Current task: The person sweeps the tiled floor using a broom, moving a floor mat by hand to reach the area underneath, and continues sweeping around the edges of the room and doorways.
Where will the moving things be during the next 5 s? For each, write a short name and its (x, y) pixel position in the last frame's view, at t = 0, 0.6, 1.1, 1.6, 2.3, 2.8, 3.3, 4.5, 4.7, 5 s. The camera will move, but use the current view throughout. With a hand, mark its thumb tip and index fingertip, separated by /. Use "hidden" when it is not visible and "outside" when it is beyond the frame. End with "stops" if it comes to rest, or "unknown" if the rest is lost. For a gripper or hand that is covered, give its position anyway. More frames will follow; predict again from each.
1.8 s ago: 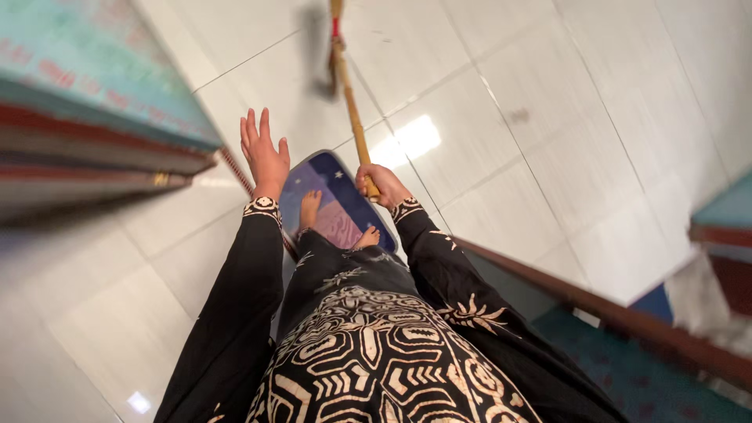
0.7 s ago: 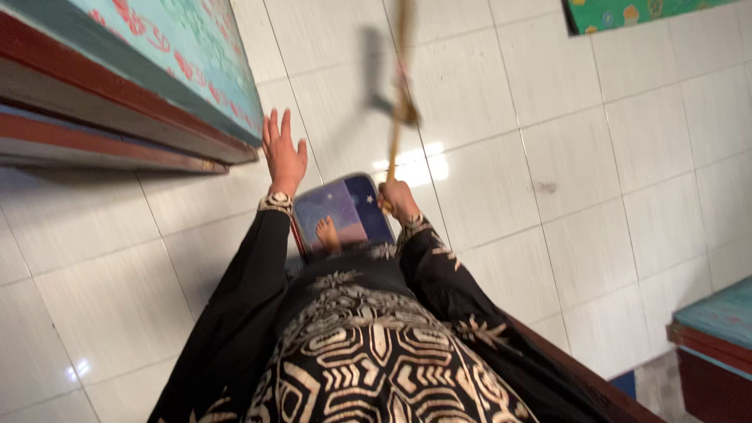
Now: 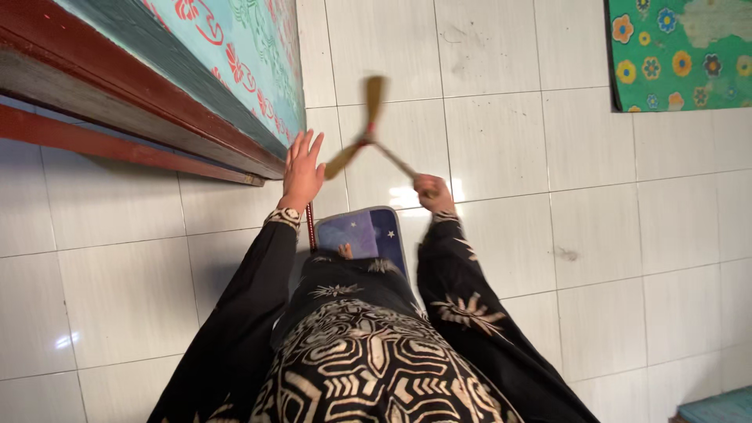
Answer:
straw broom with bamboo handle: (374, 142) (400, 91) (334, 56) (484, 87) outside outside outside outside outside outside
left hand: (322, 163)/(320, 130) (327, 116)/(321, 76) (318, 80)/(303, 45) (359, 40)/outside outside outside outside outside outside outside
right hand: (422, 170)/(421, 173) (397, 146)/(401, 150) (381, 73)/(385, 74) (456, 115)/(456, 115) (349, 6)/(355, 7) (475, 4)/(468, 7) outside outside outside outside

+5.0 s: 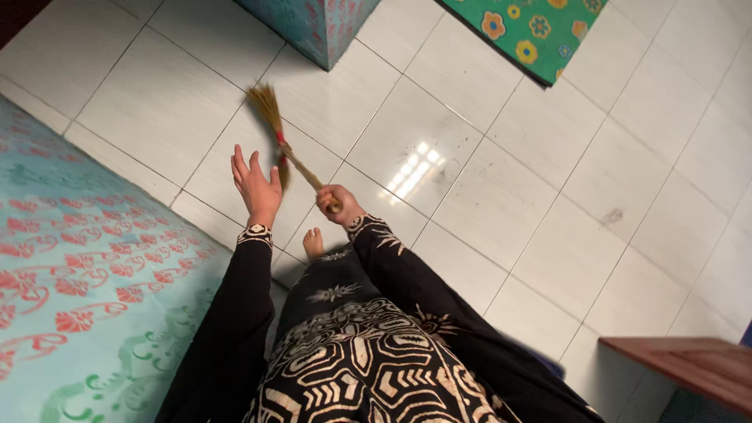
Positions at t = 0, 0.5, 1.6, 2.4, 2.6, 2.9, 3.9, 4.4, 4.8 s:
straw broom with bamboo handle: (291, 159) (447, 190) (472, 121) (364, 10) (426, 35) (476, 59) (549, 58) outside (490, 33)
left hand: (277, 170)/(258, 153) (309, 134)/(299, 112) (360, 95)/(363, 62) (368, 12)/outside outside outside outside outside outside
right hand: (325, 187)/(328, 190) (437, 196)/(438, 196) (464, 138)/(465, 139) (384, 56)/(386, 57) (455, 73)/(457, 77) (441, 78)/(441, 78) (528, 76)/(527, 77) (498, 41)/(496, 46) (500, 72)/(497, 70)

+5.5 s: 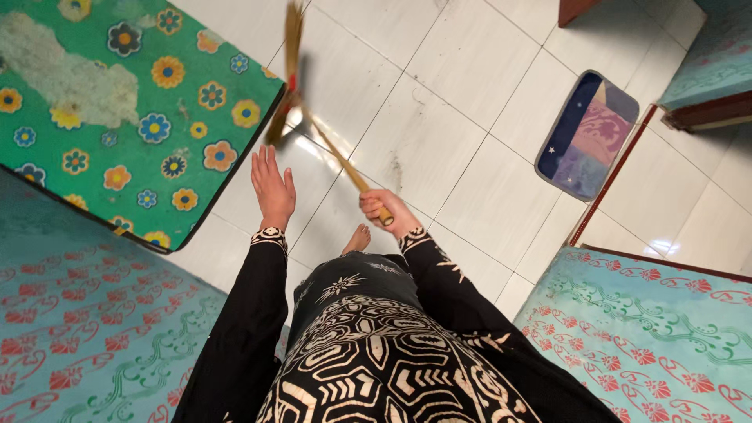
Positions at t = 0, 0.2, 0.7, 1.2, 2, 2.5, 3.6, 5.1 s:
straw broom with bamboo handle: (305, 114) (312, 168) (390, 78) (271, 113) (461, 194) (338, 287) (415, 246) (452, 193)
left hand: (288, 170)/(270, 147) (294, 158)/(278, 132) (260, 157)/(242, 132) (242, 105)/(228, 73) (314, 143)/(324, 117) (301, 178)/(320, 153) (359, 131)/(384, 110) (436, 67)/(458, 41)
right hand: (364, 195)/(367, 197) (374, 196)/(373, 198) (365, 148)/(369, 154) (310, 159)/(316, 163) (357, 262)/(364, 264) (297, 280)/(296, 281) (340, 236)/(341, 237) (398, 173)/(399, 173)

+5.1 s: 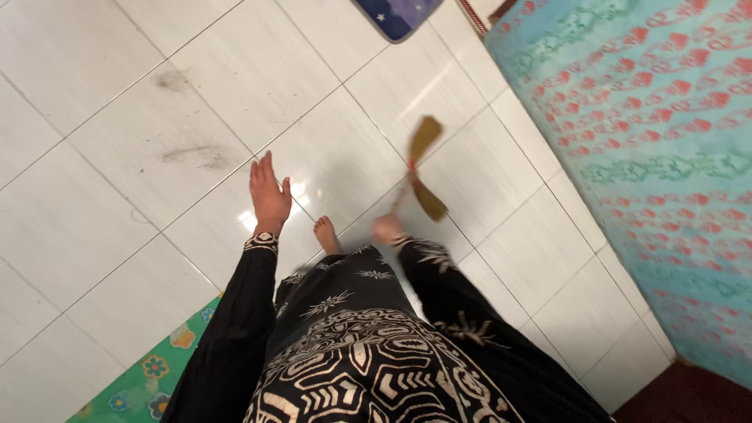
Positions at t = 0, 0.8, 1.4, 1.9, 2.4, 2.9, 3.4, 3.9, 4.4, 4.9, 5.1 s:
straw broom with bamboo handle: (408, 182) (361, 41) (263, 83) (338, 2) (211, 44) outside outside outside outside outside outside
left hand: (288, 180)/(267, 153) (273, 126)/(247, 97) (241, 101)/(211, 78) (250, 46)/(221, 16) (176, 64)/(137, 40) (177, 26)/(137, 1) (128, 6)/outside outside outside outside outside
right hand: (373, 230)/(373, 228) (395, 164)/(399, 148) (309, 140)/(312, 142) (361, 91)/(360, 85) (255, 94)/(259, 95) (297, 23)/(300, 26) (209, 17)/(207, 17) outside (206, 4)/(210, 7) outside outside

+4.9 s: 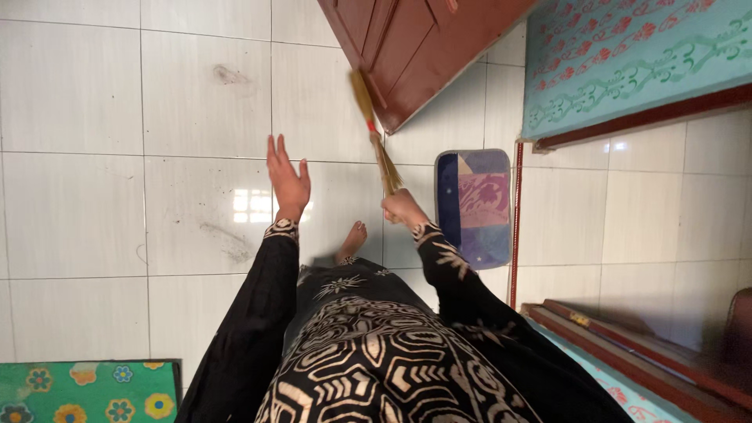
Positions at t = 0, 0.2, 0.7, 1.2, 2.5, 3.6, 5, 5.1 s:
straw broom with bamboo handle: (376, 141) (353, 137) (241, 42) (331, 28) (419, 50) outside outside outside
left hand: (302, 162)/(278, 136) (277, 157)/(249, 133) (285, 65)/(257, 31) (322, 32)/outside (369, 80)/(356, 47) (259, 52)/(225, 23) (221, 84)/(179, 86) (226, 95)/(185, 101)
right hand: (381, 204)/(383, 206) (347, 187)/(350, 190) (328, 89)/(333, 92) (349, 75)/(352, 79) (436, 121)/(436, 126) (350, 49)/(354, 53) outside outside

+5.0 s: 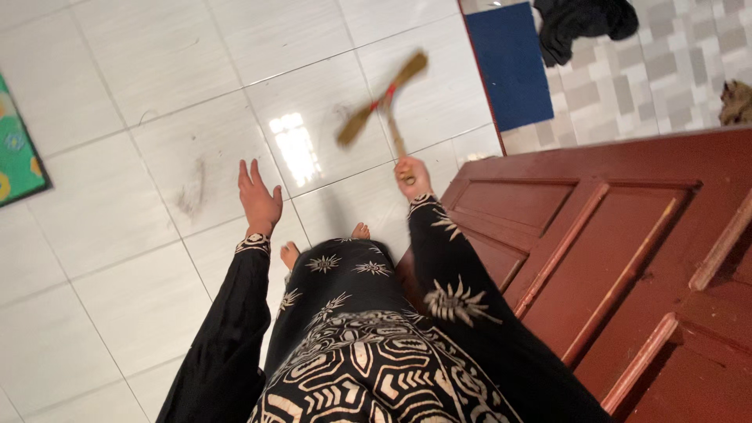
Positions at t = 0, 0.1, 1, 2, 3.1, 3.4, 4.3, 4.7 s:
straw broom with bamboo handle: (389, 110) (388, 88) (124, 366) (99, 311) (36, 227) outside outside outside
left hand: (280, 188)/(255, 160) (272, 196)/(244, 171) (151, 383)/(114, 395) (148, 357)/(107, 369) (44, 323)/(1, 326) outside outside outside
right hand: (396, 155)/(399, 157) (391, 155)/(393, 156) (210, 354)/(214, 350) (214, 318)/(218, 318) (131, 277)/(136, 271) (46, 271)/(50, 271) outside/(10, 188) (29, 121)/(30, 123)

